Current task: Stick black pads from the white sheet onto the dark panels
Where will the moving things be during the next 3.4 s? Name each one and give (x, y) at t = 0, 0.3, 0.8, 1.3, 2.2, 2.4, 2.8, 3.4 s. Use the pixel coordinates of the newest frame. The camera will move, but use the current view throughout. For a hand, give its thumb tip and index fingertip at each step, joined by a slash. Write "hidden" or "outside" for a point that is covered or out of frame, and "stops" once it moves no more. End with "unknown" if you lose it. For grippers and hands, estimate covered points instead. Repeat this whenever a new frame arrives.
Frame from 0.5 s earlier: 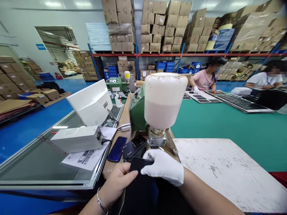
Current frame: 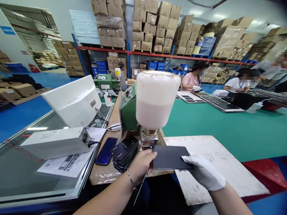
dark rectangular panel: (172, 158) (130, 159) (134, 192) (149, 172) (135, 182) stops
dark rectangular panel: (142, 185) (129, 195) outside hidden hidden (121, 213) (123, 209) outside
thin metal scraper tool: hidden hidden hidden (155, 149) (155, 149) (155, 149) (155, 149) (148, 172)
right hand: (182, 157)/(178, 157) (144, 158)/(139, 155) (143, 186)/(141, 171) (176, 162)/(169, 163) (156, 155)/(156, 158) unknown

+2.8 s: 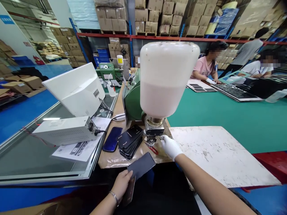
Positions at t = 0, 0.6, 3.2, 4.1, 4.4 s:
dark rectangular panel: (141, 167) (141, 167) (161, 172) (141, 174) (122, 175)
dark rectangular panel: (129, 190) (133, 196) outside outside outside
thin metal scraper tool: (159, 138) (153, 159) hidden hidden (165, 149)
left hand: (134, 169)/(136, 175) (133, 170)/(135, 173) (164, 196)/(164, 196) unknown
right hand: (161, 141)/(160, 140) (154, 163)/(152, 161) (161, 160)/(160, 153) (138, 162)/(138, 155) (132, 167)/(127, 155)

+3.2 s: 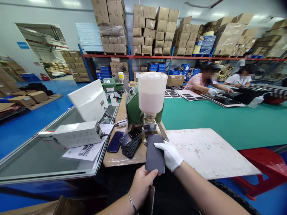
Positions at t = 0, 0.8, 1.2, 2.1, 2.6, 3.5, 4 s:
dark rectangular panel: (155, 154) (142, 154) (128, 153) (155, 169) (160, 148) (157, 154) (155, 151)
dark rectangular panel: (150, 200) (129, 201) (119, 202) (123, 156) (123, 153) (124, 158) (118, 151)
right hand: (155, 145)/(155, 142) (139, 145)/(138, 142) (135, 143)/(131, 139) (154, 164)/(150, 160) (156, 138)/(154, 137) (154, 144)/(152, 140) (151, 137)/(149, 136)

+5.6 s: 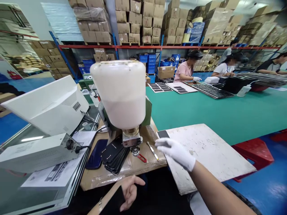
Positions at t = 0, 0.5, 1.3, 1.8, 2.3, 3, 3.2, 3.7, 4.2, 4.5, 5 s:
dark rectangular panel: (114, 202) (140, 176) (100, 170) (136, 189) (119, 186) (147, 170) (159, 156) (93, 173) (125, 199) (150, 175) (104, 193)
left hand: (135, 176)/(145, 184) (123, 171)/(143, 185) (85, 180)/(83, 191) (129, 173)/(131, 163) (116, 163)/(120, 156) (139, 183)/(141, 182) (142, 155)/(143, 161) (76, 175)/(80, 177) (122, 183)/(124, 191) (127, 152)/(139, 157) (72, 176)/(99, 166)
right hand: (157, 148)/(156, 142) (153, 169)/(156, 168) (120, 162)/(118, 171) (153, 160)/(145, 167) (124, 162)/(119, 159) (157, 161)/(157, 158) (169, 153)/(165, 153) (108, 169)/(104, 166) (133, 195)/(133, 182) (145, 163)/(143, 159) (100, 181)/(98, 172)

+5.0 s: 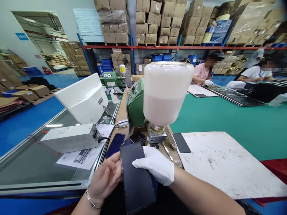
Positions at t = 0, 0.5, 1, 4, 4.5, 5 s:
dark rectangular panel: (137, 177) (194, 143) hidden (192, 141) stops
dark rectangular panel: hidden hidden hidden (122, 167) (175, 171) (137, 184)
dark rectangular panel: hidden hidden hidden (104, 211) (155, 171) (106, 202)
left hand: (110, 158)/(129, 154) (137, 154)/(147, 153) (136, 143)/(133, 140) (117, 170)/(115, 185) (172, 154)/(173, 154) (129, 159)/(133, 155)
right hand: (134, 166)/(129, 159) (192, 136)/(191, 132) unknown

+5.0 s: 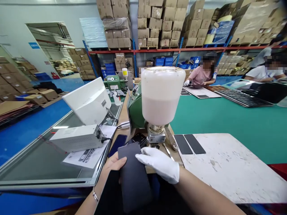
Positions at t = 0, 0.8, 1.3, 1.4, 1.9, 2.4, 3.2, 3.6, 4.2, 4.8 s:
dark rectangular panel: (135, 176) (176, 153) (125, 164) (130, 172) (177, 170) (137, 172) (188, 151) (207, 143) stops
dark rectangular panel: (108, 194) (145, 173) (88, 199) (101, 204) (133, 168) (90, 190) (144, 183) (166, 180) (179, 153) (125, 157)
left hand: (130, 157)/(134, 154) (161, 147)/(159, 154) (106, 162)/(113, 160) (114, 167)/(120, 170) (152, 146)/(163, 146) (110, 156)/(126, 146) (155, 166)/(163, 167) unknown
right hand: (136, 156)/(135, 159) (186, 149)/(183, 149) (135, 159)/(132, 156) (141, 162)/(141, 159) (173, 158)/(168, 153) (133, 159)/(129, 152) unknown

